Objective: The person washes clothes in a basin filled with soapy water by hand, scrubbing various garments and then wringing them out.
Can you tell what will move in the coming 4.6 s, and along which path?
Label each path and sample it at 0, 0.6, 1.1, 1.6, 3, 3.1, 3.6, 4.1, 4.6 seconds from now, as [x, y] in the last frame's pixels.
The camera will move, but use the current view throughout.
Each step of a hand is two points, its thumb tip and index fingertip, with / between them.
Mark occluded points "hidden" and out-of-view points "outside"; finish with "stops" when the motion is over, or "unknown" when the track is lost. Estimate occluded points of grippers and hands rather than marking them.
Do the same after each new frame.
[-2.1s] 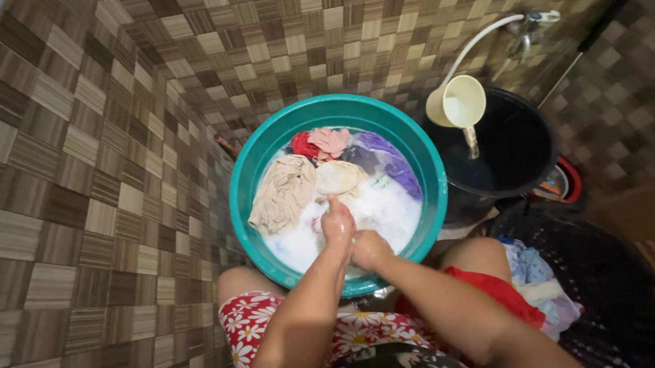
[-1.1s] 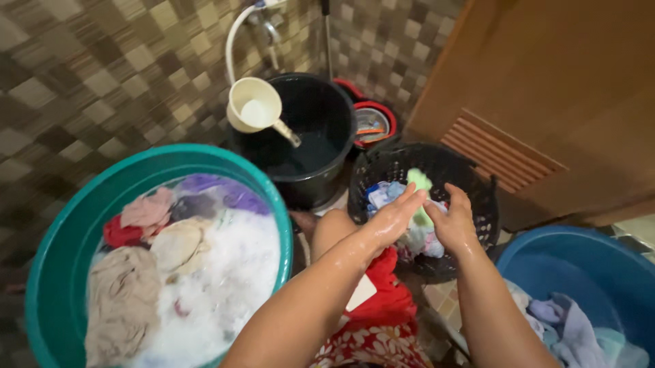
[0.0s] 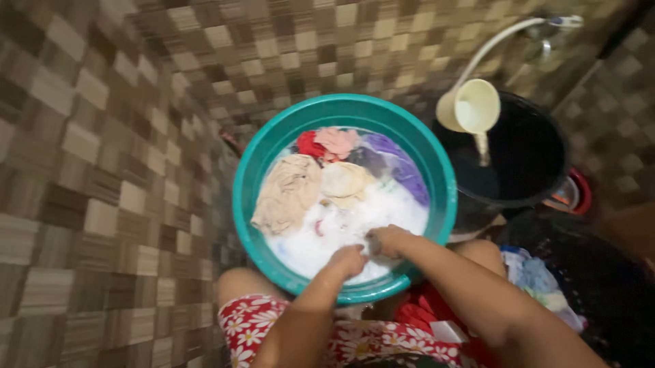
multicolored patterned garment: hidden [359, 255] [355, 191] [363, 119] [375, 218] [361, 228] [380, 215] [387, 231] [389, 231]
left hand: [369, 254]/[364, 244] [346, 251]/[347, 254] [327, 160]/[335, 159] [339, 13]/[351, 24] [352, 206]/[357, 198] [373, 197]/[374, 192] [416, 257]/[422, 237] [382, 224]/[381, 218] [455, 290]/[468, 273]
right hand: [375, 254]/[370, 237] [379, 252]/[372, 249] [414, 148]/[407, 155] [459, 31]/[416, 16] [364, 236]/[360, 229] [362, 222]/[364, 218] [353, 184]/[352, 182] [354, 188]/[349, 185] [396, 199]/[393, 186]

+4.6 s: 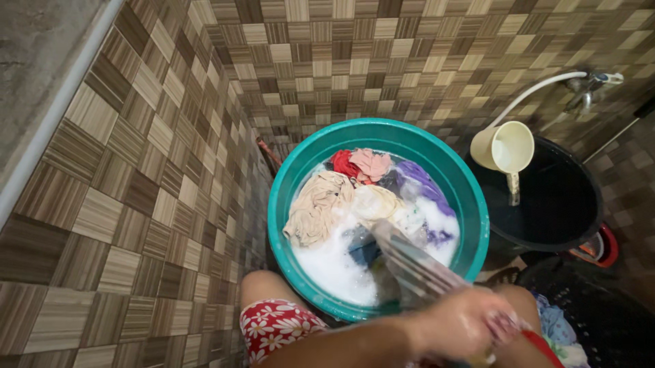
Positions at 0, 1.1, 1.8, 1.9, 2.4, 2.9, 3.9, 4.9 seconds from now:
multicolored patterned garment: [425, 274] [421, 272] [420, 240] [417, 235] [392, 246] [470, 222] [436, 273] [400, 260]
left hand: [494, 352]/[510, 336] [489, 344]/[495, 334] [410, 285]/[403, 286] [411, 300]/[434, 302] [370, 217]/[374, 212] [308, 231]/[316, 231] [521, 349]/[520, 339] [474, 311]/[472, 302]
right hand: [431, 241]/[431, 227] [387, 226]/[377, 217] [399, 200]/[391, 194] [403, 196]/[395, 191] [430, 248]/[419, 247] outside [385, 243]/[378, 238] [385, 227]/[379, 219]

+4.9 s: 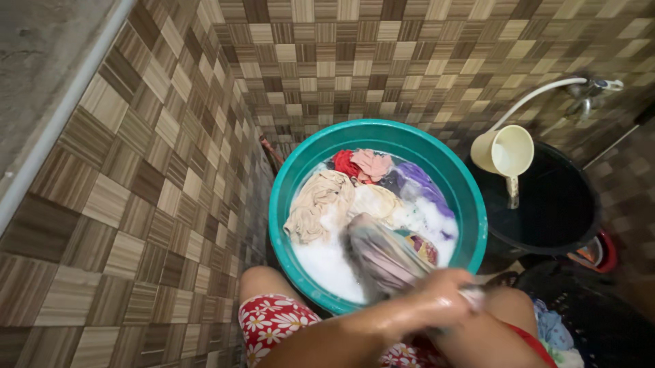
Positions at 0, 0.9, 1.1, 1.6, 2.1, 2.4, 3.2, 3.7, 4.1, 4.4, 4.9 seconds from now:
multicolored patterned garment: [399, 258] [404, 261] [413, 269] [410, 252] [391, 253] [390, 252] [396, 256] [404, 252] [383, 249] [384, 226] [394, 243]
white soap bar: outside outside outside outside outside [503, 364] hidden hidden hidden hidden [387, 256]
left hand: [471, 309]/[470, 301] [461, 308]/[457, 293] [459, 293]/[462, 290] [335, 244]/[349, 245] [366, 252]/[374, 258] [339, 246]/[360, 262] [399, 245]/[416, 255] [396, 229]/[413, 237] [410, 221]/[421, 230] [394, 203]/[403, 187] [392, 225]/[411, 226]
right hand: [385, 225]/[379, 217] [374, 255]/[371, 246] [375, 268]/[371, 259] [459, 251]/[451, 242] [474, 228]/[471, 199] outside/[472, 321] [421, 236]/[404, 243] [398, 224]/[379, 227] [404, 218]/[390, 210] [394, 219]/[377, 214] [371, 260]/[363, 244]

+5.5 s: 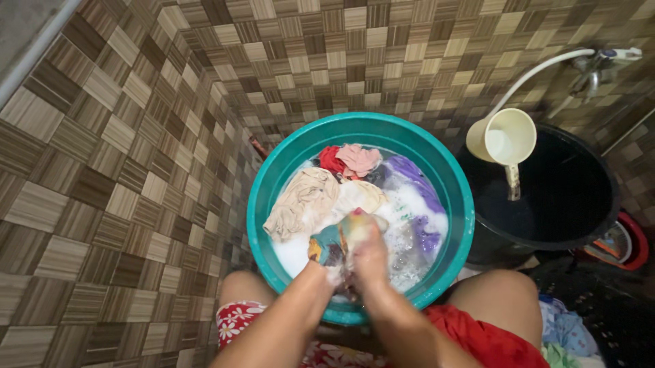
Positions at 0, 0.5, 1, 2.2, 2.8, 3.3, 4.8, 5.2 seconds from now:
multicolored patterned garment: [343, 245] [339, 186] [345, 247] [361, 236] [341, 228] [358, 238] [353, 255] [356, 256]
white soap bar: hidden hidden hidden hidden hidden hidden [467, 343] [503, 360]
left hand: [348, 216]/[370, 214] [342, 135]/[377, 129] [337, 213]/[362, 214] [344, 216]/[368, 211] [309, 205]/[330, 195] [342, 231]/[356, 223] [315, 253]/[327, 252] [338, 261]/[339, 258]
right hand: [365, 221]/[355, 222] [372, 231]/[357, 237] [346, 241]/[344, 239] [374, 216]/[356, 212] [383, 233]/[374, 224] [403, 216]/[388, 222] [461, 320]/[475, 320] [507, 342]/[520, 323]

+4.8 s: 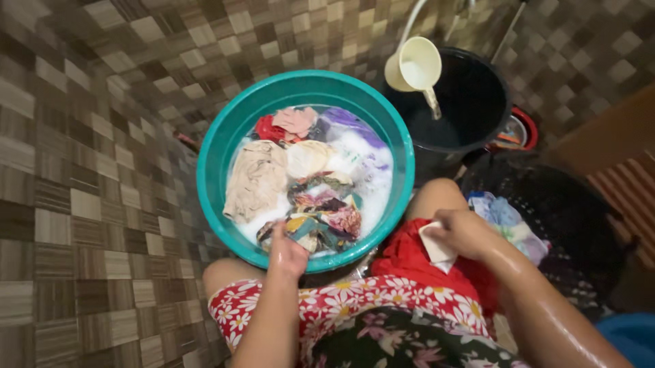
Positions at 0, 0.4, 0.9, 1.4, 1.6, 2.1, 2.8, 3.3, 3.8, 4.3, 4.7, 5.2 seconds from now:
multicolored patterned garment: [319, 213] [323, 214] [298, 191] [308, 209] [312, 208] [307, 199] [328, 207] [310, 214] [317, 211] [310, 201] [328, 209] [332, 194]
white soap bar: [437, 243] [468, 245] [462, 245] [453, 245] stops
left hand: [284, 223]/[294, 219] [308, 225]/[308, 222] [238, 150]/[251, 142] [307, 175]/[317, 176] [299, 180]/[317, 178] [197, 199]/[266, 181] [324, 206]/[326, 208] [308, 189]/[317, 190] [301, 178]/[322, 185] [203, 199]/[264, 185] [290, 211]/[306, 214] [321, 201]/[322, 203]
right hand: [428, 230]/[438, 227] [467, 233]/[473, 215] [319, 188]/[316, 178] [301, 171]/[307, 182] [279, 251]/[289, 251] [365, 150]/[368, 171] [314, 201]/[318, 178] [279, 256]/[278, 250] [294, 241]/[295, 240] [374, 167]/[371, 172] [349, 170]/[354, 161] [312, 213]/[317, 184]

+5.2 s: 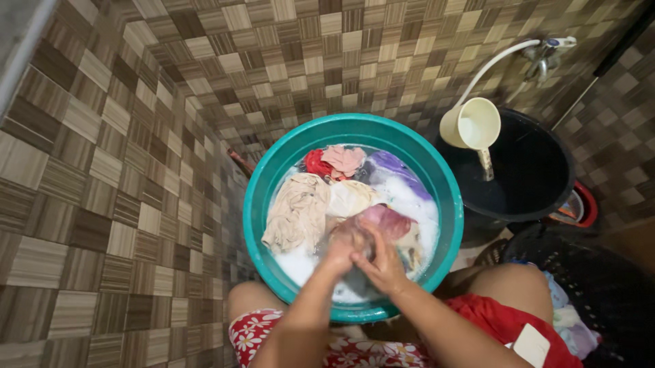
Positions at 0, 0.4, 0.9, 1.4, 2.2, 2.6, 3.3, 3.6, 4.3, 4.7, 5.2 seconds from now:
multicolored patterned garment: [377, 237] [369, 249] [373, 251] [348, 221] [362, 247] [365, 250] [368, 249] [379, 250] [365, 248] [371, 260] [348, 245]
left hand: [363, 242]/[363, 243] [340, 223]/[358, 222] [349, 220]/[374, 223] [265, 199]/[331, 187] [358, 263]/[361, 266] [348, 232]/[359, 225] [365, 223]/[378, 229] [356, 216]/[373, 228] [266, 222]/[326, 217] [364, 254]/[368, 258] [312, 216]/[326, 214]
right hand: [356, 254]/[365, 226] [333, 272]/[328, 260] [339, 280]/[335, 267] [399, 234]/[404, 223] [393, 232]/[399, 222] [351, 248]/[355, 221] [371, 215]/[373, 220] [337, 275]/[341, 268] [434, 206]/[423, 227] [388, 222]/[392, 218] [361, 245]/[369, 223]

